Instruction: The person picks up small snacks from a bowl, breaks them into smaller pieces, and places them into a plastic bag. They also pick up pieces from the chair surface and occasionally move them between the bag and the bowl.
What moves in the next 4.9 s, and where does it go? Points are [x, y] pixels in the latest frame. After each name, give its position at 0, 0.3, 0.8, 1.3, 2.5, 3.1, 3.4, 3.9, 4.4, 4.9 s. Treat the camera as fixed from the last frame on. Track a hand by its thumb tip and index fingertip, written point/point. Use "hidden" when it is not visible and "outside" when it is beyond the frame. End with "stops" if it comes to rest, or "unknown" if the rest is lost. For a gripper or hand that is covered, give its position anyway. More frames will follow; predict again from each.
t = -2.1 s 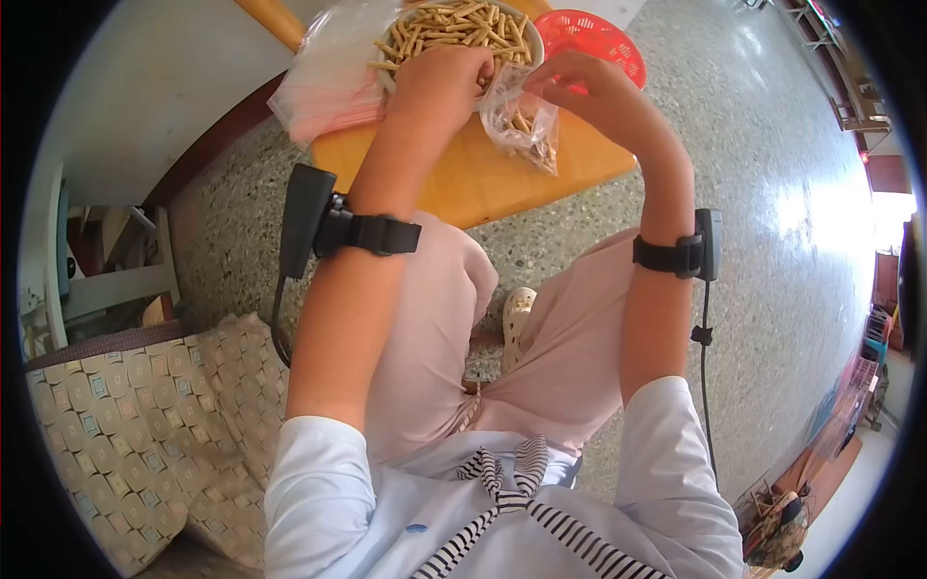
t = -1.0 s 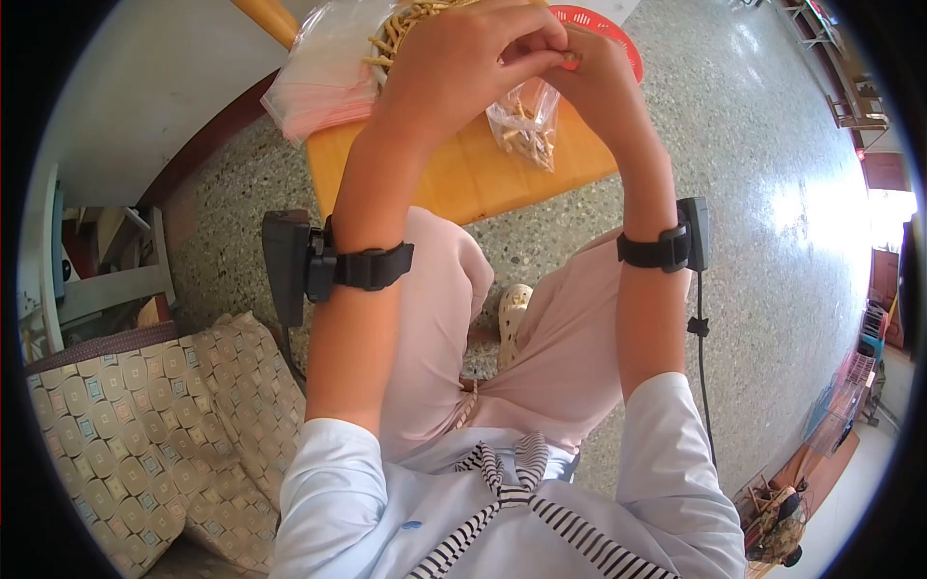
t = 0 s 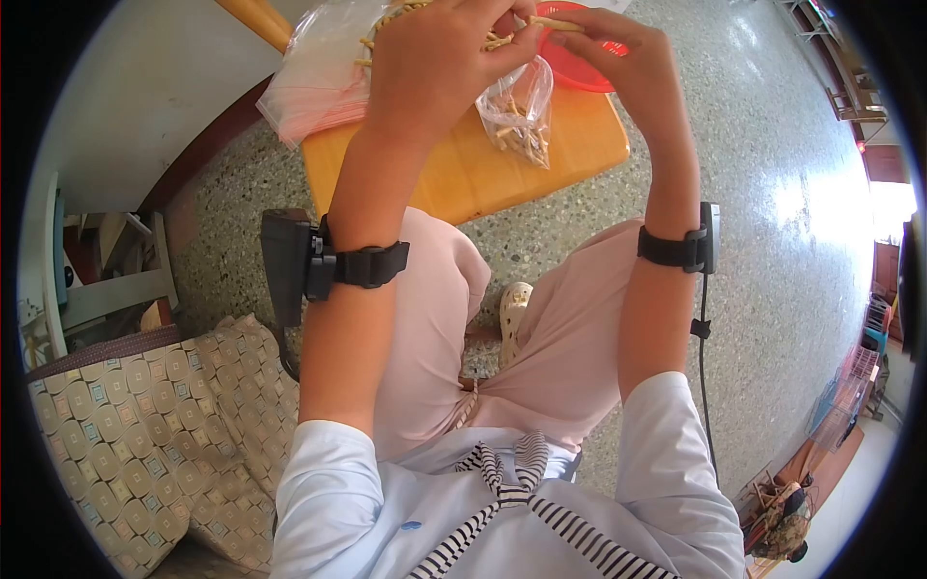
tan snack stick: [556, 23] [542, 25] [534, 17] hidden hidden hidden hidden hidden hidden hidden
tan snack stick: hidden hidden hidden hidden [503, 16] [497, 21] [494, 23] [530, 19] hidden hidden
left hand: [546, 33]/[527, 18] [535, 49]/[518, 31] [509, 20]/[498, 9] [511, 71]/[511, 58] [495, 36]/[484, 24] [522, 28]/[523, 11] [516, 35]/[517, 21] [528, 25]/[517, 7] [526, 44]/[516, 27] [481, 46]/[476, 32]
right hand: [559, 42]/[551, 21] [545, 38]/[538, 19] [550, 33]/[548, 13] [524, 71]/[533, 29] [533, 54]/[533, 25] [526, 47]/[516, 29] [522, 51]/[510, 23] [550, 32]/[542, 19] [543, 43]/[541, 28] [532, 78]/[536, 62]

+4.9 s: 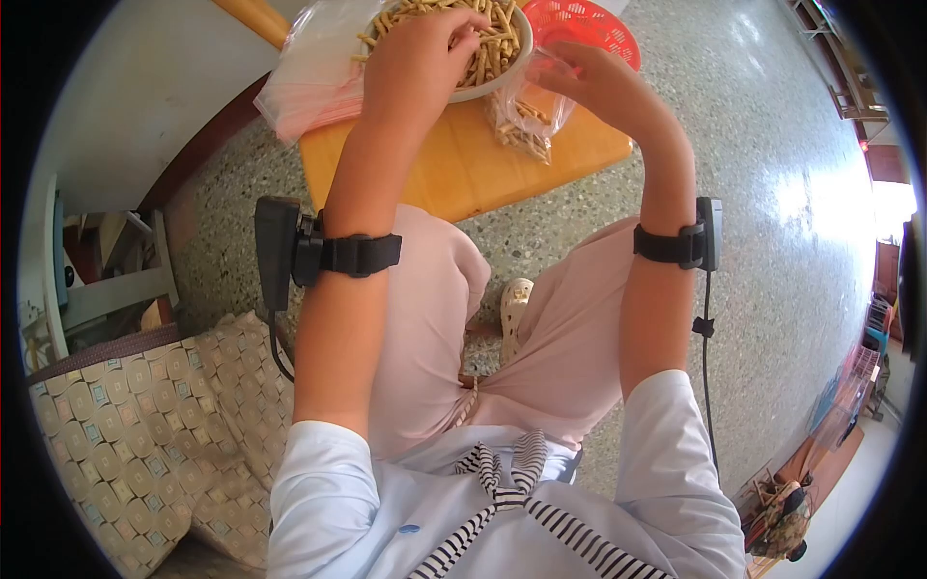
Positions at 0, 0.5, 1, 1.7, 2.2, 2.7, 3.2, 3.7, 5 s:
tan snack stick: hidden hidden [540, 41] [540, 21] [534, 32] hidden hidden hidden hidden
left hand: [481, 40]/[476, 25] [487, 69]/[473, 56] [538, 45]/[537, 24] [529, 33]/[521, 16] [525, 52]/[514, 33] [557, 49]/[542, 34] [548, 83]/[546, 64] [447, 58]/[452, 41] [530, 69]/[534, 55]
right hand: [533, 72]/[537, 56] [540, 68]/[541, 50] [552, 47]/[542, 36] [558, 33]/[547, 16] [548, 47]/[540, 33] [551, 55]/[551, 41] [563, 74]/[562, 44] [550, 68]/[550, 54] [534, 67]/[530, 44]

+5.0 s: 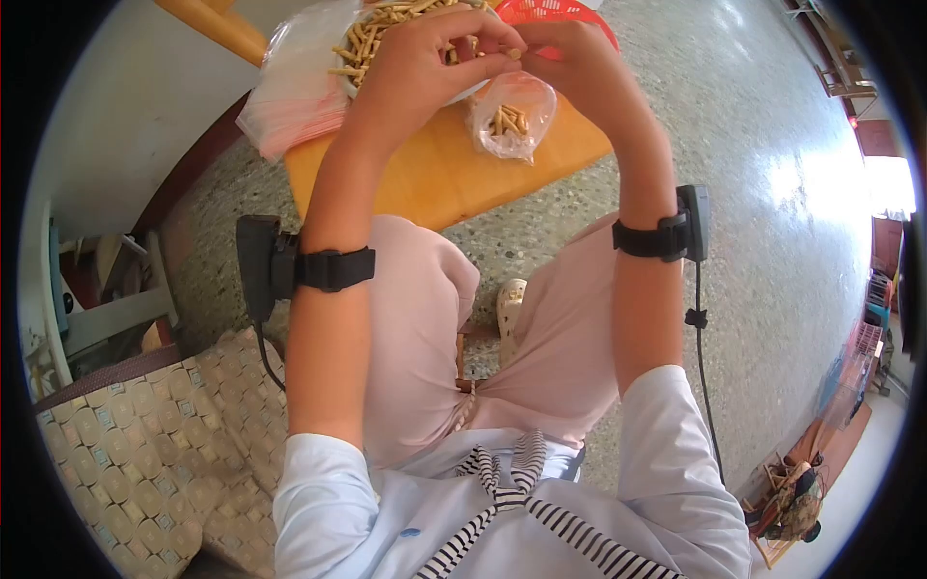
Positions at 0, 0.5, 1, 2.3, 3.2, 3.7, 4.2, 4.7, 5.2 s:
tan snack stick: [513, 54] [491, 17] [502, 18] hidden hidden hidden hidden hidden hidden
tan snack stick: hidden hidden hidden hidden hidden [501, 31] [502, 15] [513, 16] [490, 33]
left hand: [501, 71]/[504, 57] [483, 21]/[469, 7] [482, 23]/[474, 13] [447, 84]/[450, 64] [461, 78]/[461, 67] [500, 44]/[489, 30] [485, 26]/[473, 15] [494, 28]/[479, 21] [494, 46]/[475, 35]
right hand: [506, 68]/[501, 45] [517, 26]/[514, 11] [521, 23]/[512, 8] [508, 76]/[510, 63] [507, 76]/[512, 63] [495, 67]/[490, 46] [523, 32]/[514, 12] [528, 21]/[519, 5] [493, 48]/[485, 29]

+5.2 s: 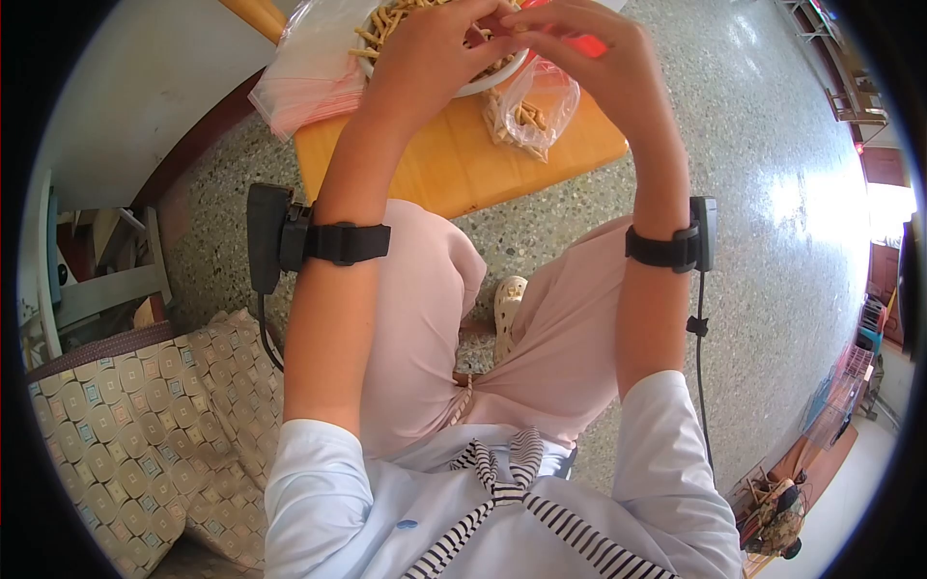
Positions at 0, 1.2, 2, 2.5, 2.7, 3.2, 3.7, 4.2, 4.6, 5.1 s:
tan snack stick: hidden hidden hidden [549, 28] [537, 23] [506, 6] outside outside outside outside
left hand: [522, 41]/[503, 28] [461, 42]/[461, 34] [487, 62]/[484, 49] [557, 40]/[540, 22] [529, 29]/[512, 17] [480, 25]/[473, 1] [479, 7]/outside outside outside outside
right hand: [523, 42]/[516, 23] [550, 78]/[550, 62] [549, 64]/[546, 45] [546, 36]/[541, 20] [556, 36]/[548, 16] [479, 6]/outside [490, 0]/outside outside outside outside

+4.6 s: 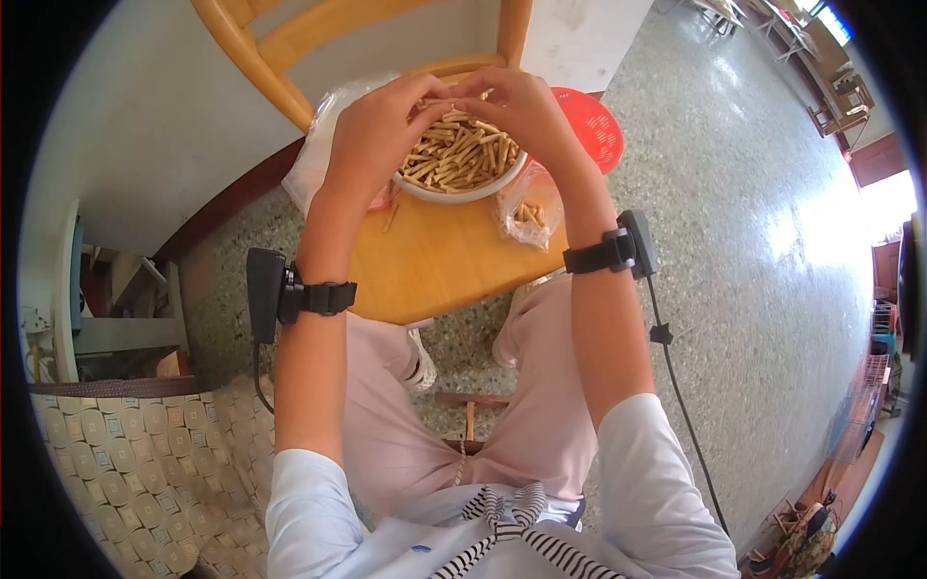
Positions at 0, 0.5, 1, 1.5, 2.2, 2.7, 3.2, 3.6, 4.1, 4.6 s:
tan snack stick: [446, 100] [434, 101] [422, 103] [415, 112] hidden hidden hidden hidden hidden hidden
tan snack stick: hidden hidden hidden hidden hidden hidden hidden [452, 127] [448, 107] [465, 113]
left hand: [447, 101]/[436, 92] [430, 106]/[430, 88] [412, 124]/[405, 110] [436, 120]/[426, 104] [510, 170]/[513, 157] [428, 156]/[435, 140] [433, 160]/[438, 144] [456, 144]/[451, 130] [437, 120]/[433, 102] [456, 131]/[456, 112]
right hand: [457, 107]/[459, 94] [415, 100]/[417, 86] [434, 109]/[437, 100] [418, 118]/[414, 103] [511, 110]/[514, 106] [488, 140]/[485, 128] [481, 145]/[480, 134] [459, 133]/[459, 120] [461, 111]/[465, 98] [457, 126]/[453, 109]

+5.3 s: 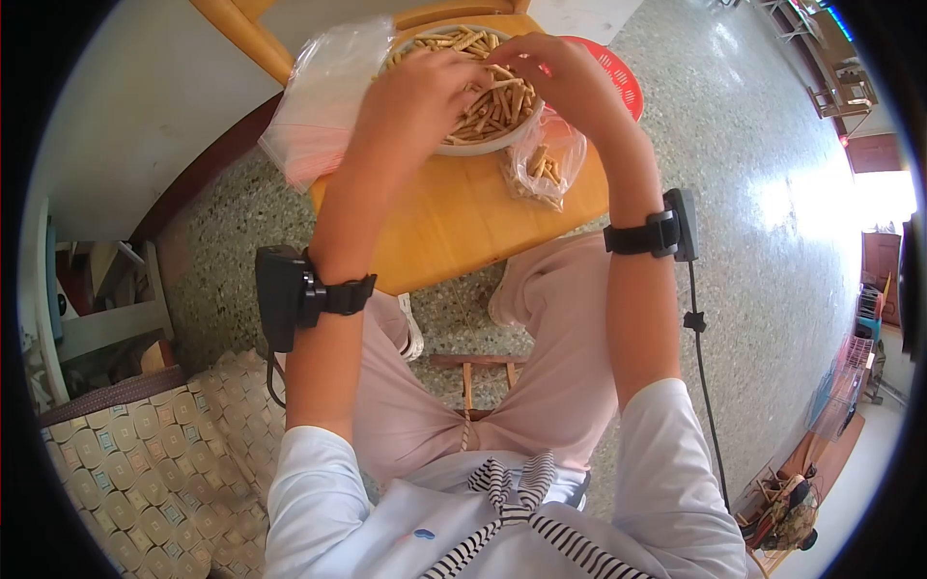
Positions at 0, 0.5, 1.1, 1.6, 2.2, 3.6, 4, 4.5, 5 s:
tan snack stick: hidden hidden hidden hidden hidden hidden [451, 48] [473, 47] [483, 43]
left hand: [473, 100]/[481, 83] [428, 100]/[435, 85] [469, 69]/[459, 53] [456, 50]/[452, 44] [486, 59]/[476, 50] [424, 96]/[429, 84] [442, 59]/[444, 44] [459, 54]/[466, 26] [472, 61]/[480, 33]
right hand: [507, 69]/[494, 56] [503, 87]/[497, 79] [478, 56]/[483, 42] [488, 51]/[493, 34] [464, 66]/[466, 45] [489, 97]/[478, 83] [472, 85]/[472, 62] [472, 62]/[473, 45] [490, 49]/[490, 35]

